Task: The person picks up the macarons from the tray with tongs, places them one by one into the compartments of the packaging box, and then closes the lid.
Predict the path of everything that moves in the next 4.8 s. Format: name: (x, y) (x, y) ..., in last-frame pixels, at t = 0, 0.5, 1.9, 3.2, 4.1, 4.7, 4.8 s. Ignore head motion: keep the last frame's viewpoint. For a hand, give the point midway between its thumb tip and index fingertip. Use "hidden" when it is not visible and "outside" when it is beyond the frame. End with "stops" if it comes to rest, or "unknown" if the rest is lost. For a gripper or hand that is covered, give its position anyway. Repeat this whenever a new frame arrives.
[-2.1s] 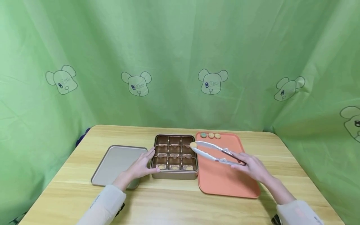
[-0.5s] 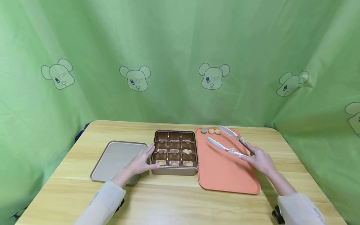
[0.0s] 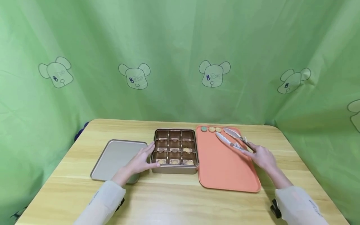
white and steel tongs: (238, 142) (236, 140) (241, 143) (229, 144) (212, 145) (206, 147) (205, 148)
tan macaron: (218, 129) (218, 129) (224, 132) (205, 130) (187, 133) (179, 138) (179, 139)
right hand: (252, 145) (249, 143) (258, 149) (247, 150) (230, 149) (224, 151) (223, 152)

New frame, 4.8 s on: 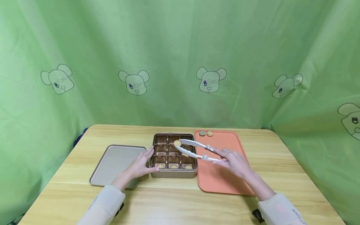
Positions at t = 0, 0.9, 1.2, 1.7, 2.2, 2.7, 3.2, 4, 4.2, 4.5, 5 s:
white and steel tongs: (204, 151) (203, 153) (202, 154) (203, 152) (214, 147) (224, 145) (231, 147) (225, 143) (226, 144) (227, 145) (224, 146)
tan macaron: (177, 143) (176, 146) (176, 147) (173, 154) stops
right hand: (221, 154) (220, 156) (219, 156) (221, 154) (231, 150) (239, 149) (245, 150) (239, 146) (240, 147) (242, 149) (239, 150)

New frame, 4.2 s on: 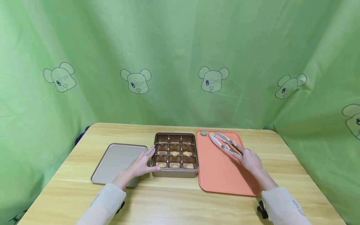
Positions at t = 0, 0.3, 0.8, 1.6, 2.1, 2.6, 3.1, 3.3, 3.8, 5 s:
white and steel tongs: (227, 144) (229, 145) (225, 146) (205, 147) (191, 151) (188, 153) (191, 153) (197, 151) (216, 143) (219, 143)
tan macaron: (212, 134) (212, 135) (206, 133) (183, 135) (168, 142) (164, 144) (162, 153) stops
right hand: (242, 148) (244, 149) (241, 150) (221, 151) (208, 155) (205, 156) (208, 154) (213, 153) (229, 146) (232, 147)

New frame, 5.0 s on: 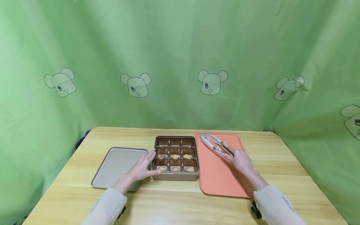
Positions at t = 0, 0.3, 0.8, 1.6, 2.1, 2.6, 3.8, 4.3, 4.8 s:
white and steel tongs: (219, 146) (220, 146) (224, 146) (219, 144) (213, 146) (214, 145) (240, 146) (256, 150) (272, 154)
green macaron: (204, 136) (205, 136) (205, 135) (196, 131) (190, 136) (186, 144) (188, 146) stops
right hand: (233, 149) (236, 150) (240, 150) (234, 147) (229, 149) (230, 147) (256, 154) (274, 159) (290, 164)

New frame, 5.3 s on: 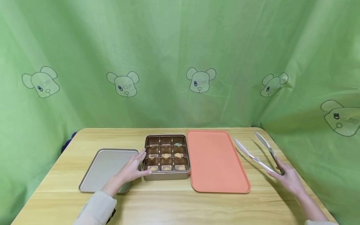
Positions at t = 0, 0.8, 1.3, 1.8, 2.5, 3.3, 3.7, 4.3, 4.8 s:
left hand: (158, 161) (158, 161) (158, 161) (158, 161) (153, 159) (125, 169) (111, 172) (103, 174) (103, 175)
right hand: (279, 162) (278, 165) (279, 168) (279, 169) (258, 163) (193, 168) (175, 172) (140, 182) (138, 177)

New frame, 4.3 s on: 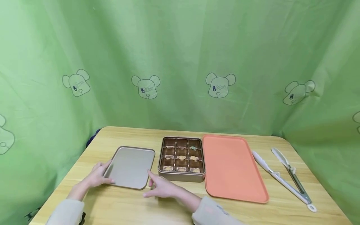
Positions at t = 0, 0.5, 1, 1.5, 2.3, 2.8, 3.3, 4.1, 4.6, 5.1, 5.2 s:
square metal lid: (129, 167) (129, 167) (129, 169) (130, 171) (137, 158) (153, 152) (166, 148) (176, 149) (179, 150) (180, 154) (179, 157)
left hand: (123, 169) (123, 170) (122, 172) (120, 172) (122, 159) (137, 153) (148, 150) (157, 151) (158, 150) (160, 150) (161, 151)
right hand: (156, 179) (154, 175) (157, 174) (160, 175) (170, 160) (188, 155) (202, 150) (213, 147) (212, 155) (216, 148) (213, 150)

